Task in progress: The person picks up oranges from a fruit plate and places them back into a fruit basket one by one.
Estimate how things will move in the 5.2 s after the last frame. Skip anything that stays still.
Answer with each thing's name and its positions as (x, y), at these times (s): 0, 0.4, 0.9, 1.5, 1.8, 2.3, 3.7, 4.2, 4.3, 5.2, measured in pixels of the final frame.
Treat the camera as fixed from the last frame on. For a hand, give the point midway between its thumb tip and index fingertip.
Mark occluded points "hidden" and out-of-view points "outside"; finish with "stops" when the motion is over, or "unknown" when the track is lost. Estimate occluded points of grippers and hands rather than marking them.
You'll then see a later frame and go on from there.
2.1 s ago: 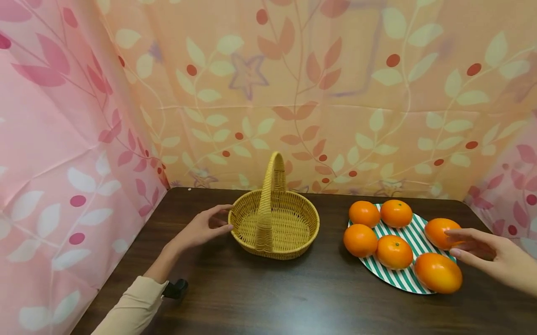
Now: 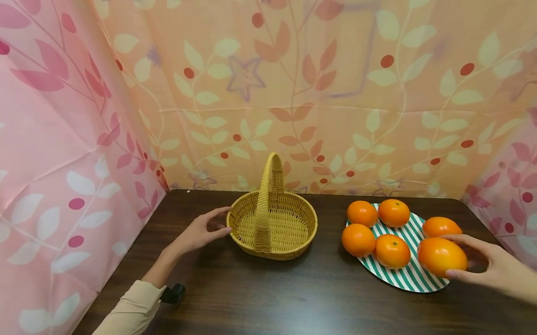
large oval orange: (442, 257) (434, 244) (415, 230) (389, 217) (374, 215) (348, 210) (299, 221) (297, 225) (296, 225) (247, 218)
right hand: (446, 256) (437, 244) (418, 230) (392, 217) (378, 214) (350, 209) (300, 222) (296, 226) (296, 226) (344, 209)

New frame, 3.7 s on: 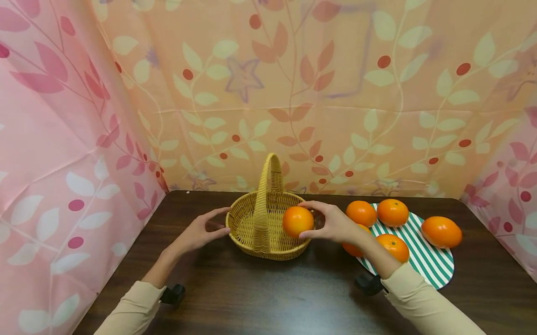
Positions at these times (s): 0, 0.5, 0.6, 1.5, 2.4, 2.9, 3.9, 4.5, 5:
large oval orange: (298, 221) (296, 225) (296, 225) (246, 218) stops
round orange with green stem: (392, 249) (392, 249) (392, 249) (392, 249) (392, 249) (392, 249) (395, 249) (403, 227) (385, 217)
right hand: (299, 222) (295, 226) (295, 226) (343, 209) (387, 219) (400, 237) (399, 247) (409, 227) (391, 217)

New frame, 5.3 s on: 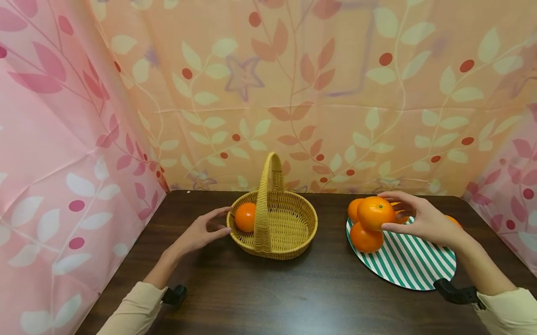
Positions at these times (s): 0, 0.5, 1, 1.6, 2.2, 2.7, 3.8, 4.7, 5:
round orange with green stem: (376, 214) (352, 209) (333, 210) (308, 215) (297, 224) (294, 230) stops
right hand: (381, 213) (358, 208) (339, 208) (311, 214) (298, 223) (301, 222) (376, 214) (373, 232) (371, 237)

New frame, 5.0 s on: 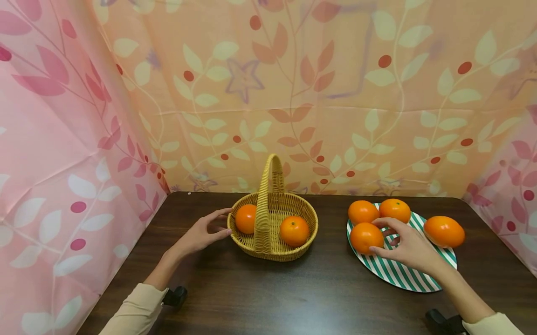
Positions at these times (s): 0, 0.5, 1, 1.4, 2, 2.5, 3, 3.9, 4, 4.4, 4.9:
round orange: (367, 238) (366, 242) (366, 241) (367, 233) (358, 221) (337, 209) (315, 202) (298, 201) (296, 202) (276, 213) (276, 213)
right hand: (372, 238) (371, 241) (371, 240) (373, 233) (365, 222) (344, 208) (320, 201) (302, 200) (301, 200) (309, 199) (337, 206)

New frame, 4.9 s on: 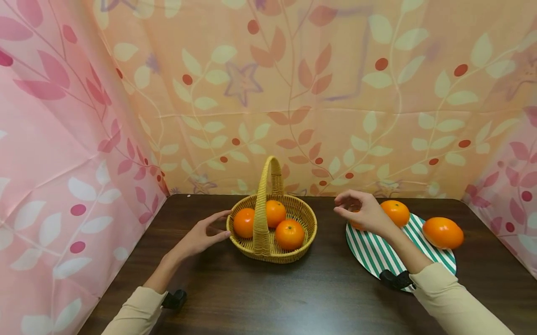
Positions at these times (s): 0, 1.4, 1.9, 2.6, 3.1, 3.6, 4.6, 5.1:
oval orange: (443, 233) (443, 233) (443, 233) (443, 233) (444, 230) (438, 210) (394, 196) (369, 195)
right hand: (336, 208) (430, 207) (450, 211) (448, 221) (448, 227) (444, 207) (397, 194) (371, 194)

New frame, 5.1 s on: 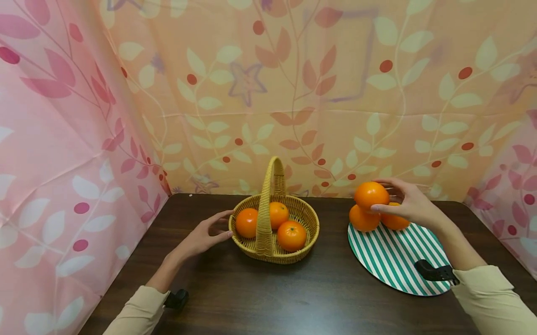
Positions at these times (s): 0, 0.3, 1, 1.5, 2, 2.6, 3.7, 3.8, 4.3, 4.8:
oval orange: (372, 196) (356, 197) (320, 200) (305, 204) (300, 210) stops
right hand: (374, 195) (357, 195) (322, 198) (305, 202) (302, 205) (339, 202) (408, 198) (412, 200) (416, 207) (407, 206)

